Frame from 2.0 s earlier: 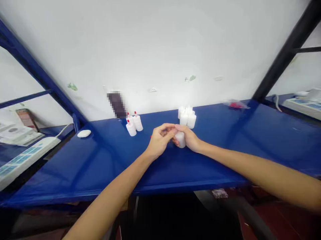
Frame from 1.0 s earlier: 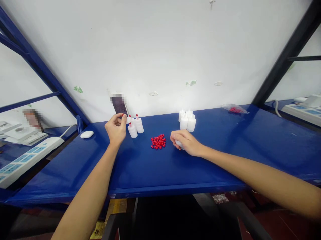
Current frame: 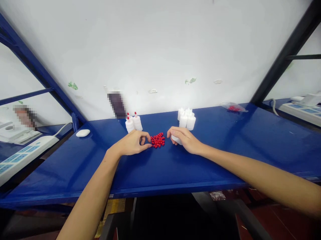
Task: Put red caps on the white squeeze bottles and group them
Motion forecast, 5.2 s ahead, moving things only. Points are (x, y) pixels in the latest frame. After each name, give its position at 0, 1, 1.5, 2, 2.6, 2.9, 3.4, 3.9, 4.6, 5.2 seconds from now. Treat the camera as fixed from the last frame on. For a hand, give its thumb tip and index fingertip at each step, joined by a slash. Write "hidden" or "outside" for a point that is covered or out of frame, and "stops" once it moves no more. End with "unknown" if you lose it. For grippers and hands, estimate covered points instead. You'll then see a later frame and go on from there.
white nozzle top: hidden (173, 131) (173, 131) (174, 134) (174, 136) (144, 130) (141, 134) stops
left hand: (152, 146)/(151, 145) (173, 125)/(171, 125) (173, 128)/(171, 127) (175, 131)/(174, 130) (172, 131)/(172, 130) (145, 129)/(145, 128) (142, 136)/(144, 133) (142, 136)/(144, 131) (153, 137)/(154, 135) (171, 139)/(170, 137)
right hand: (171, 131)/(169, 139) (169, 119)/(168, 135) (170, 121)/(168, 136) (170, 125)/(171, 139) (170, 126)/(168, 137) (162, 135)/(167, 139) (171, 133)/(170, 139) (169, 132)/(166, 141) (168, 135)/(168, 143) (165, 134)/(170, 145)

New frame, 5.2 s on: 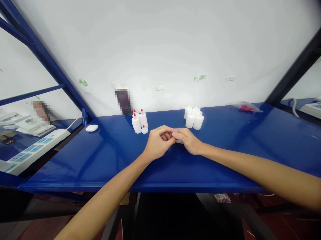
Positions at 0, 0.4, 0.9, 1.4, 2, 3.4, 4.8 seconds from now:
short stack of white nozzle tops: (179, 140) (180, 141) (181, 141) (181, 140) (186, 134) (181, 139) (181, 139)
left hand: (177, 137)/(176, 136) (178, 138)/(178, 137) (179, 140)/(180, 138) (145, 122)/(145, 120) (143, 125)/(144, 120) (145, 124)/(146, 123) (174, 136)/(175, 133)
right hand: (171, 132)/(175, 143) (172, 135)/(173, 143) (173, 136)/(173, 137) (173, 130)/(171, 135) (174, 138)/(180, 137) (175, 130)/(173, 137) (175, 131)/(175, 137)

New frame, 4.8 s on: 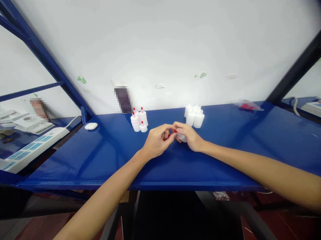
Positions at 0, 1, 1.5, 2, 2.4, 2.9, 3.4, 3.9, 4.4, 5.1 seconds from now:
short stack of white nozzle tops: (182, 137) hidden hidden (208, 107) (203, 107) hidden hidden hidden hidden hidden
tall stack of white nozzle tops: (199, 121) (199, 121) (199, 121) (199, 121) (199, 121) (199, 120) (192, 130) (193, 133) (196, 133) (191, 128)
white nozzle top: (180, 135) (141, 121) stops
small red cap: (175, 131) (138, 116) (141, 118) stops
left hand: (174, 134)/(175, 132) (141, 119)/(141, 118) (141, 121)/(142, 118) (147, 125)/(151, 124) (150, 127)/(153, 127) (154, 133)/(157, 133) (153, 139)/(158, 137) (154, 133)/(158, 131) (196, 139)/(197, 134) (193, 128)/(188, 130)
right hand: (175, 129)/(175, 135) (171, 134)/(172, 138) (170, 138)/(172, 141) (209, 105)/(205, 102) (204, 106)/(203, 101) (201, 112)/(199, 111) (190, 122)/(189, 123) (201, 113)/(200, 113) (215, 128)/(212, 130) (207, 134)/(203, 123)

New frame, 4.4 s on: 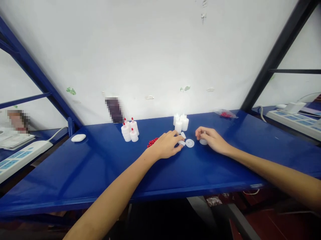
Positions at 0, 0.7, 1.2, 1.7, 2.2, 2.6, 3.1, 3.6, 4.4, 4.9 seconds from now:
tall stack of white nozzle tops: (184, 141) (178, 137) (179, 139) (180, 135) (183, 134) (187, 139) (178, 136) (179, 136) (183, 143) (181, 148)
left hand: (184, 146)/(185, 142) (180, 136)/(176, 138) (183, 140)/(178, 140) (177, 132)/(175, 135) (177, 132)/(177, 135) (182, 135)/(182, 138) (184, 135)/(186, 134) (186, 139)/(184, 145) (189, 149)/(181, 154) (192, 152)/(183, 156)
right hand: (200, 135)/(197, 137) (194, 141)/(190, 131) (193, 138)/(191, 135) (185, 142)/(182, 137) (186, 140)/(184, 132) (188, 144)/(188, 137) (181, 142)/(180, 135) (181, 144)/(180, 133) (185, 153)/(177, 128) (183, 153)/(176, 144)

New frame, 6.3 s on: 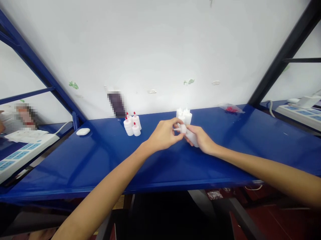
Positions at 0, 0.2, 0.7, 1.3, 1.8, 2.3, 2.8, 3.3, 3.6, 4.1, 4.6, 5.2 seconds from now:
tall stack of white nozzle tops: (192, 137) (178, 137) (173, 135) (177, 134) (178, 136) (180, 139) (175, 138) (174, 139) (175, 138) (175, 139) (175, 139) (178, 140)
left hand: (184, 134)/(185, 127) (177, 133)/(176, 128) (156, 130)/(159, 130) (153, 135)/(154, 138) (155, 133)/(155, 137) (153, 135)/(154, 136) (170, 121)/(175, 120) (172, 119)/(176, 118) (175, 124)/(179, 115) (174, 124)/(179, 117) (173, 127)/(178, 114) (177, 129)/(179, 119)
right hand: (187, 126)/(185, 136) (173, 126)/(173, 139) (172, 124)/(165, 129) (174, 124)/(170, 128) (178, 125)/(172, 132) (179, 121)/(173, 133) (175, 122)/(169, 133) (171, 127)/(171, 128) (178, 122)/(171, 129) (175, 119)/(169, 129) (174, 122)/(168, 130) (176, 123)/(172, 132)

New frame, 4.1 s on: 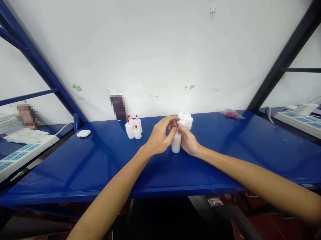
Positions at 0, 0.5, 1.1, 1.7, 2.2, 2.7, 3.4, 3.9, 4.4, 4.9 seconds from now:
white nozzle top: (178, 134) (178, 134) (180, 136) (143, 121) (133, 124) hidden hidden hidden hidden hidden
small red cap: (177, 128) hidden hidden (141, 117) hidden hidden hidden hidden hidden hidden
small red cap: hidden hidden hidden hidden hidden hidden hidden (155, 134) (171, 132) (165, 127)
left hand: (176, 128)/(181, 121) (174, 130)/(180, 119) (179, 133)/(181, 123) (141, 118)/(141, 116) (136, 122)/(136, 121) (133, 122)/(133, 123) (148, 146)/(154, 144) (155, 137)/(156, 136) (171, 134)/(171, 134) (177, 138)/(177, 137)
right hand: (177, 123)/(170, 132) (175, 126)/(170, 134) (177, 127)/(174, 136) (175, 128)/(172, 139) (177, 133)/(176, 140) (178, 130)/(174, 141) (173, 134)/(169, 144) (171, 131)/(169, 141) (174, 128)/(171, 142) (171, 134)/(174, 148)

